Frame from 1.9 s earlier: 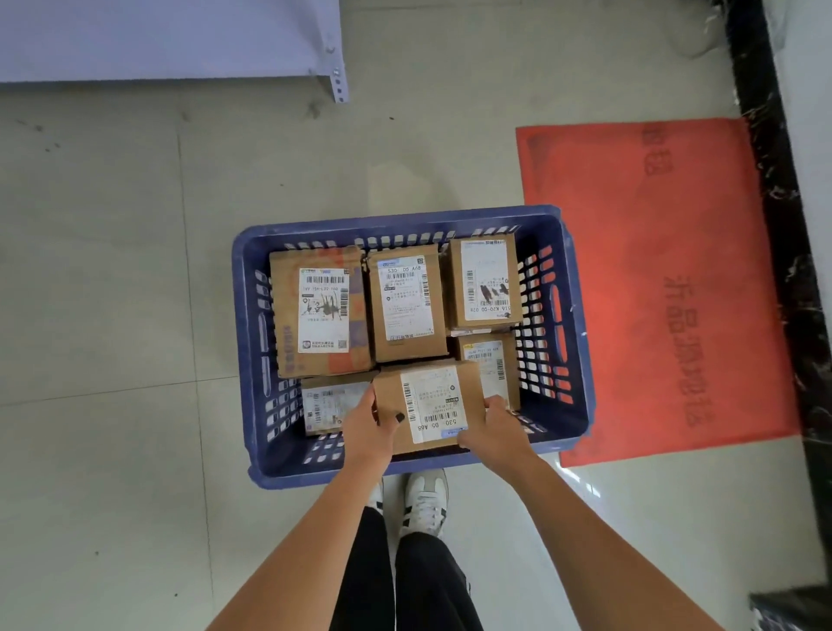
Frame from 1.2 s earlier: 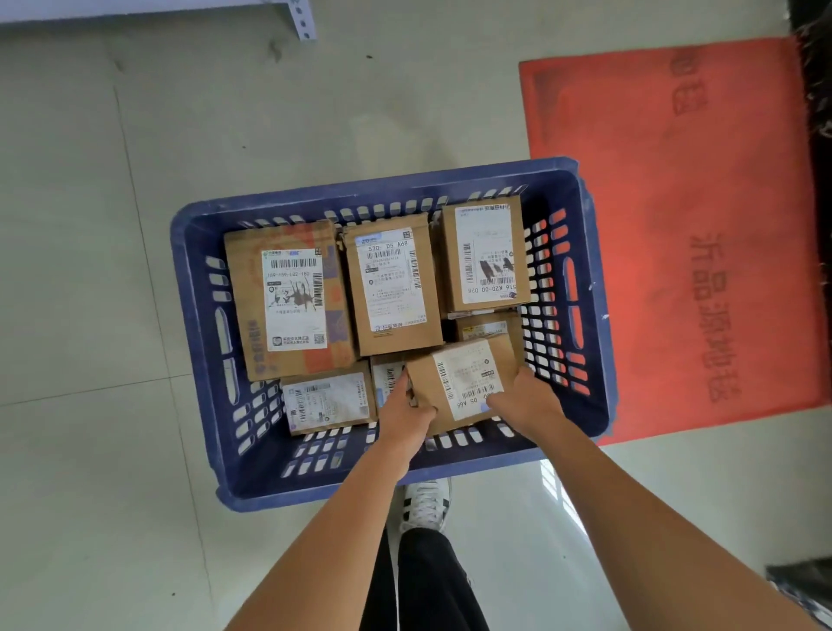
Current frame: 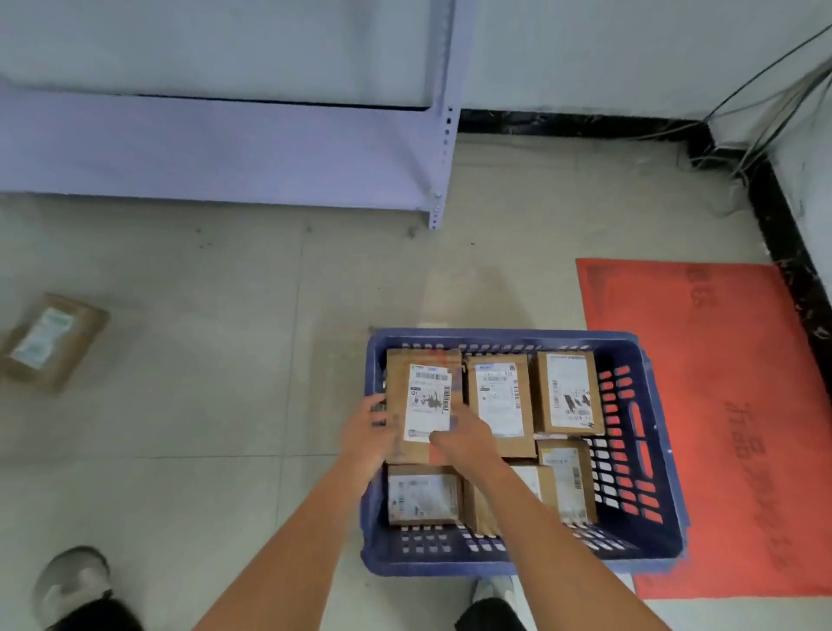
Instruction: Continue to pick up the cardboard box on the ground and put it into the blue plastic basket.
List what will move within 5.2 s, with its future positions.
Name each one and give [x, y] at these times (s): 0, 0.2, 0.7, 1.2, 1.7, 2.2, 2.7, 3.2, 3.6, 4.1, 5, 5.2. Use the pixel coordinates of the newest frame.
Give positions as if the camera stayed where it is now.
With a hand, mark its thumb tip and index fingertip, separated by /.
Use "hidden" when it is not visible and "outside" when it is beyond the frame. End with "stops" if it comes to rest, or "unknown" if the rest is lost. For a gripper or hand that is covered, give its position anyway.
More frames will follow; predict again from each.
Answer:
small cardboard box marked 5288: hidden outside outside outside outside outside [274, 380] [429, 500] [433, 512] [427, 504] stops
left hand: [394, 433]/[386, 405] [225, 421]/[224, 388] outside outside outside outside [224, 406]/[218, 361] [384, 530]/[375, 494] [398, 537]/[398, 509] [407, 522]/[405, 514] [396, 535]/[388, 511] [332, 593]/[309, 550]
right hand: [427, 433]/[442, 406] [235, 420]/[268, 381] outside outside outside outside/[37, 357] [318, 396]/[337, 339] [489, 519]/[490, 535] [475, 535]/[461, 530] [450, 525]/[448, 515] [431, 542]/[434, 519] [332, 594]/[359, 535]

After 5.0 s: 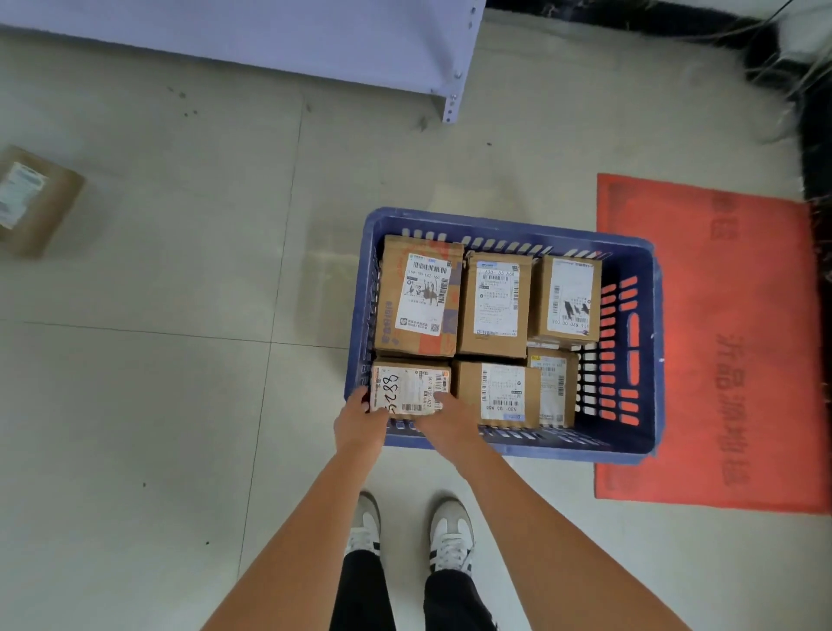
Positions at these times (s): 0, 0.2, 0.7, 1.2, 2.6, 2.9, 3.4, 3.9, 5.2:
left hand: [379, 407]/[373, 388] [312, 441]/[291, 407] outside outside outside outside outside unknown
right hand: [413, 417]/[417, 400] [311, 439]/[342, 398] [32, 451]/[92, 414] outside outside outside unknown

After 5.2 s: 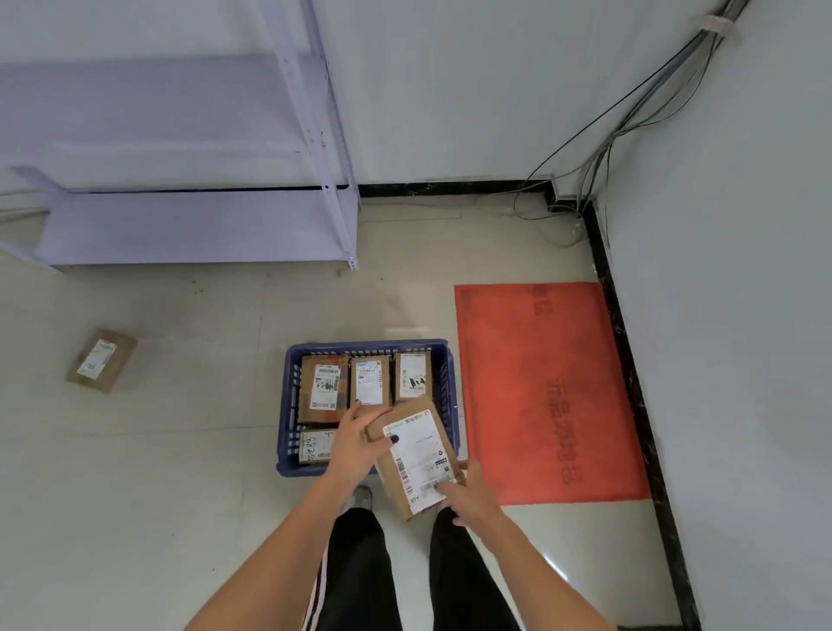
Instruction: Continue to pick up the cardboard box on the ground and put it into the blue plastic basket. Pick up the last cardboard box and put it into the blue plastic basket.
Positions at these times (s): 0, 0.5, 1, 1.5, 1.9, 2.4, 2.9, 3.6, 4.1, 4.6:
cardboard box with yellow-cornered label: [416, 458] [431, 447] [418, 431] stops
left hand: [391, 442]/[388, 409] [417, 423]/[402, 407] [399, 422]/[394, 414] [406, 431]/[403, 422] [408, 435]/[404, 423] [400, 460]/[402, 442] [391, 533]/[377, 489] [43, 613]/[33, 566] outside outside
right hand: [437, 486]/[448, 468] [442, 470]/[446, 446] [425, 439]/[441, 416] [426, 440]/[441, 417] [425, 442]/[441, 420] [433, 464]/[432, 443] [423, 535]/[443, 479] [90, 595]/[165, 510] outside outside

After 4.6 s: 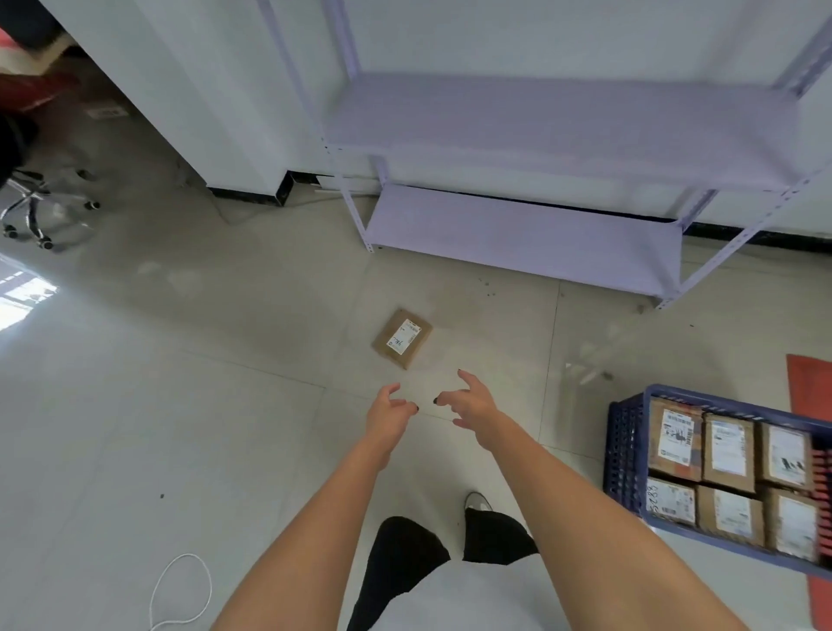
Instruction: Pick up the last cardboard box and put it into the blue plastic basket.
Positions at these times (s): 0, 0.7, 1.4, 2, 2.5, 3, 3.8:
flat cardboard box marked 7786: [403, 337] [403, 337] [400, 337] [384, 282] [474, 308] [731, 534] [813, 505]
left hand: [416, 407]/[403, 386] [365, 327]/[368, 318] [391, 350]/[388, 352] [368, 293]/[360, 286] [441, 313]/[429, 288] [680, 523]/[661, 470] [776, 499]/[735, 456]
right hand: [435, 400]/[455, 372] [383, 297]/[398, 289] [412, 333]/[424, 319] [401, 282]/[421, 268] [493, 329]/[539, 314] [816, 614]/outside outside

